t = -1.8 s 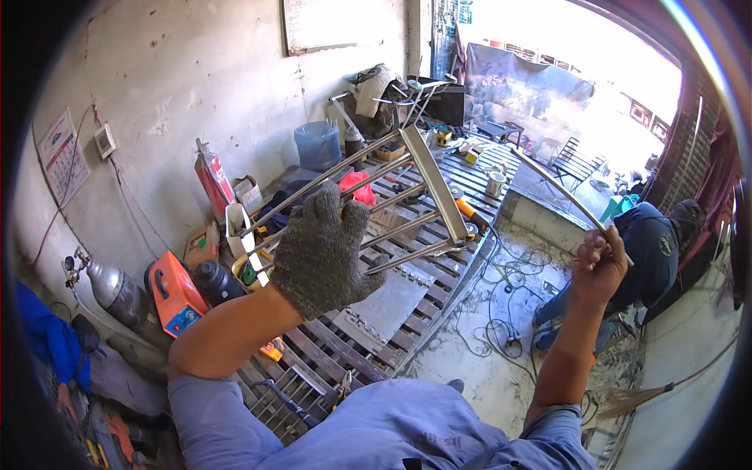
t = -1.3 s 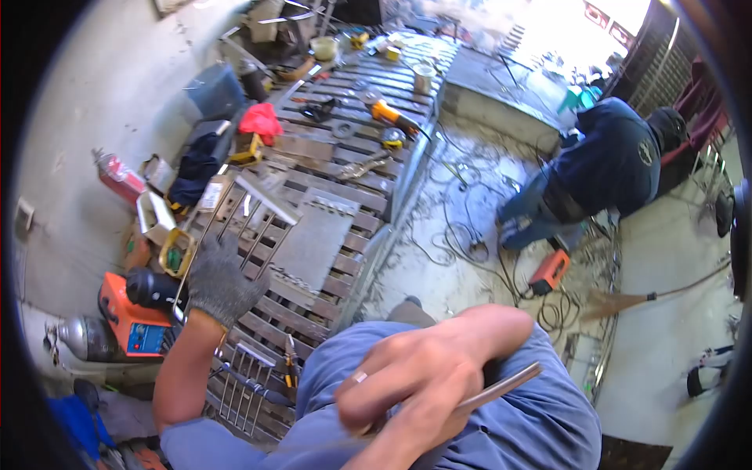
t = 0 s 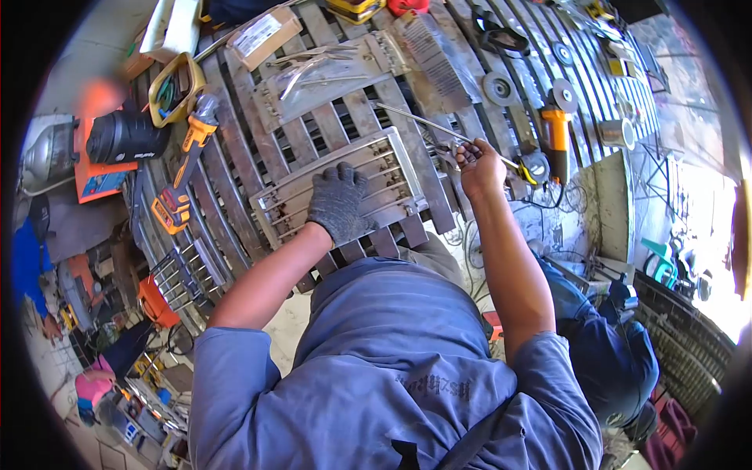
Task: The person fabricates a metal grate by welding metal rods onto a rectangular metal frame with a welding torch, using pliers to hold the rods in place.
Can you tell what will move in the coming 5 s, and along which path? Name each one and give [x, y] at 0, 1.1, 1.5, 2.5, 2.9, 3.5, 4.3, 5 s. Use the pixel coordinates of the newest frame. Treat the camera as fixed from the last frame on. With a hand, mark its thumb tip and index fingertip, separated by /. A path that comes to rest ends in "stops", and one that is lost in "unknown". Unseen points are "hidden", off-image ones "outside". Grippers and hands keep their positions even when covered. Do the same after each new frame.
metal grate with rods: [338, 188] [338, 196] stops
long metal rod: [449, 130] [438, 109] stops
left hand: [378, 223]/[358, 183] [377, 229]/[349, 185] [353, 237]/[327, 193] [362, 237]/[324, 199] [356, 243]/[323, 201] [336, 236]/[322, 209] [348, 228]/[325, 194] [340, 200]/[316, 167]
right hand: [477, 138]/[473, 139] [404, 197]/[399, 185] [368, 224]/[358, 198] [373, 229]/[361, 195] [370, 227]/[360, 199] [370, 214]/[368, 203] [366, 218]/[354, 198] [350, 203]/[329, 168]

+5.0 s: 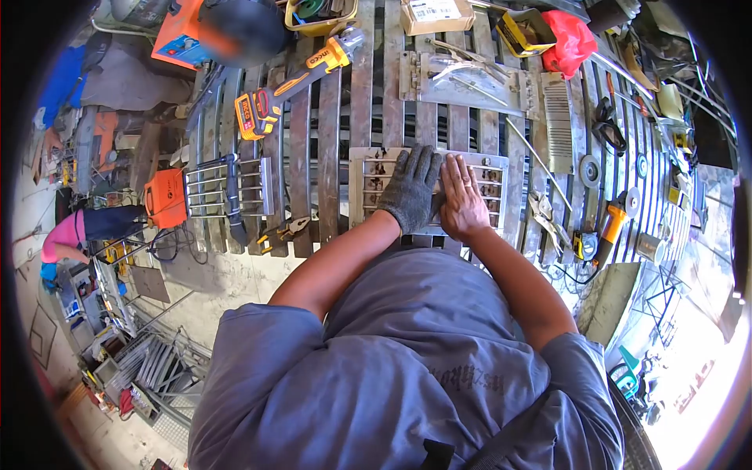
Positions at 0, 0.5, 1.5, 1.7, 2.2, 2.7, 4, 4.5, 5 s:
left hand: [444, 196]/[437, 156] [442, 197]/[435, 156] [462, 245]/[460, 197] [459, 258]/[467, 217] [447, 243]/[451, 194] [465, 235]/[471, 181] [444, 246]/[457, 208] [438, 253]/[450, 226] [452, 252]/[469, 218]
right hand: [449, 202]/[447, 164] [449, 206]/[449, 172] [513, 287]/[512, 281] [515, 275]/[513, 268] [507, 259]/[523, 236] stops

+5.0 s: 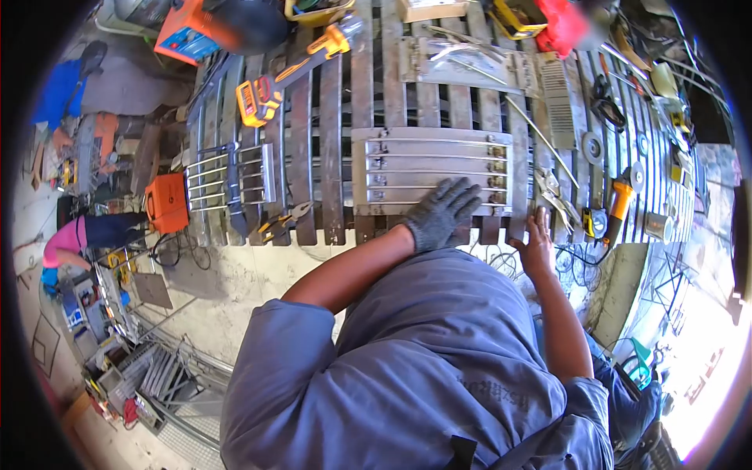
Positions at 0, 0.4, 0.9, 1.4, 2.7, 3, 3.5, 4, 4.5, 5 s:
left hand: [462, 231]/[477, 194] [469, 231]/[490, 192] [467, 205]/[467, 146] [461, 202]/[473, 148] [461, 199]/[468, 146] [459, 201]/[471, 147] [456, 204]/[463, 169] [455, 203]/[454, 168] [456, 213]/[460, 168] [452, 209]/[463, 166]
right hand: [512, 242]/[530, 215] [514, 243]/[530, 215] [511, 243]/[529, 218] [524, 228]/[534, 213] [526, 214]/[526, 200] [527, 214]/[527, 200] [479, 247]/[475, 228] [448, 247]/[461, 212] stops

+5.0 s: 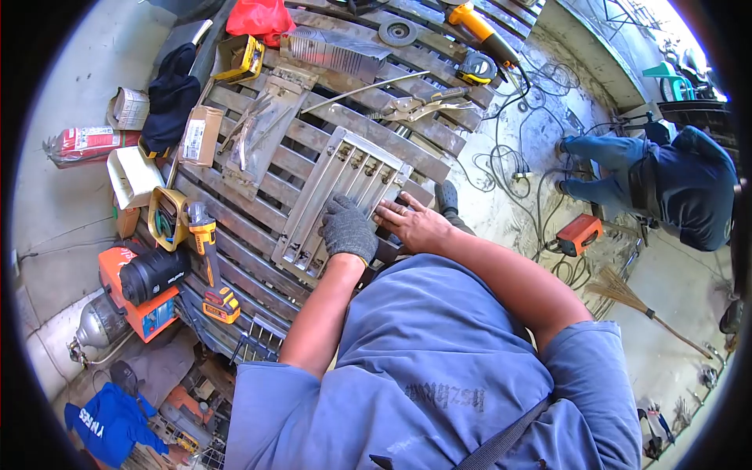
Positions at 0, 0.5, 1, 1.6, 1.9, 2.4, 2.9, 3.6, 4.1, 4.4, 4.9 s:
metal grate with rods: [344, 208] [344, 208] [344, 208] [343, 204] [339, 205] [178, 273] [227, 276] [337, 212] [340, 211] stops
black welding torch: [259, 348] [259, 348] [259, 348] [259, 348] [259, 348] [259, 348] [259, 348] [259, 348] [259, 348] [260, 349] [274, 397]
left hand: [371, 224]/[336, 194] [370, 219]/[336, 194] [368, 195]/[340, 180] [365, 176]/[343, 165] [348, 179]/[322, 162] [91, 351]/[81, 325] [150, 341]/[139, 326] [349, 309]/[345, 303] [292, 352]/[289, 353] [273, 350]/[270, 357] [290, 394]/[290, 399]
right hand: [400, 241]/[375, 217] [402, 250]/[376, 219] [400, 241]/[376, 218] [399, 238]/[376, 219] [398, 235]/[376, 218] [370, 182]/[349, 168] [323, 345]/[245, 326] [365, 258]/[334, 228] [365, 258]/[327, 228] [362, 253]/[326, 221] [364, 261]/[323, 241]

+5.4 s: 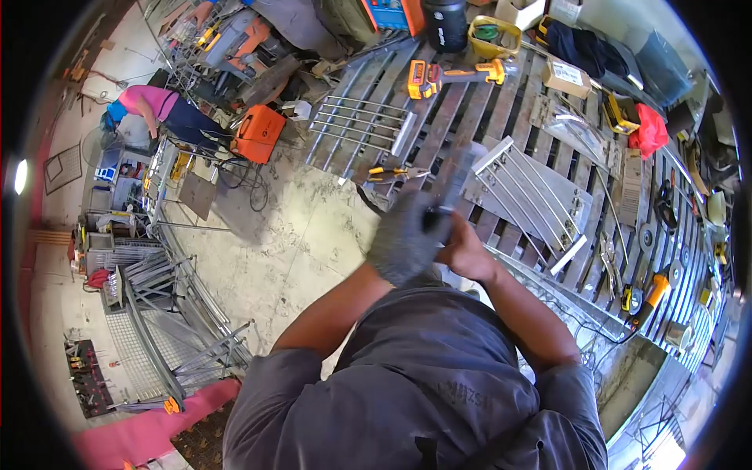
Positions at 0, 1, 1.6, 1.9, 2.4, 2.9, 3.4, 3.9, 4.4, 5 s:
black welding torch: [447, 194] [570, 266] [607, 276] [569, 236] [525, 202] [514, 203] stops
thin filler wire: hidden hidden [302, 61] [434, 180] [430, 210] [432, 216] [435, 216] [432, 217] stops
left hand: [434, 211]/[422, 207] [375, 90]/[378, 85] [314, 78]/[312, 80] [406, 177]/[410, 176] [423, 215]/[422, 210] [429, 222]/[428, 216] [429, 225]/[430, 217] [429, 225]/[431, 216] [428, 229]/[428, 220] [431, 230]/[429, 223]
right hand: [432, 243]/[436, 209] [539, 286]/[577, 281] [579, 301]/[622, 292] [555, 259]/[585, 244] [515, 221]/[541, 206] [506, 221]/[525, 207] stops

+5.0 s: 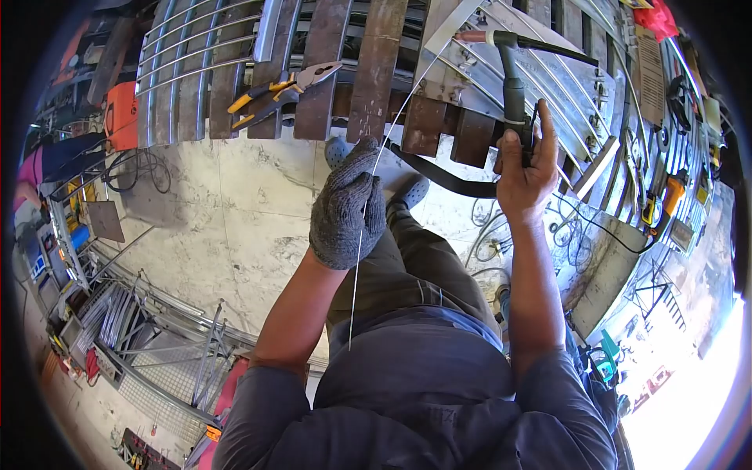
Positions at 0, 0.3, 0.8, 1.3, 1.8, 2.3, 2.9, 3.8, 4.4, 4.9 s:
left hand: [378, 180]/[372, 174] [376, 179]/[374, 170] [376, 180]/[377, 163] [379, 181]/[375, 176] [378, 180]/[378, 169] [379, 180]/[372, 173] [375, 181]/[375, 170] [377, 180]/[373, 170] [373, 178]/[378, 159] [376, 179]/[372, 169]

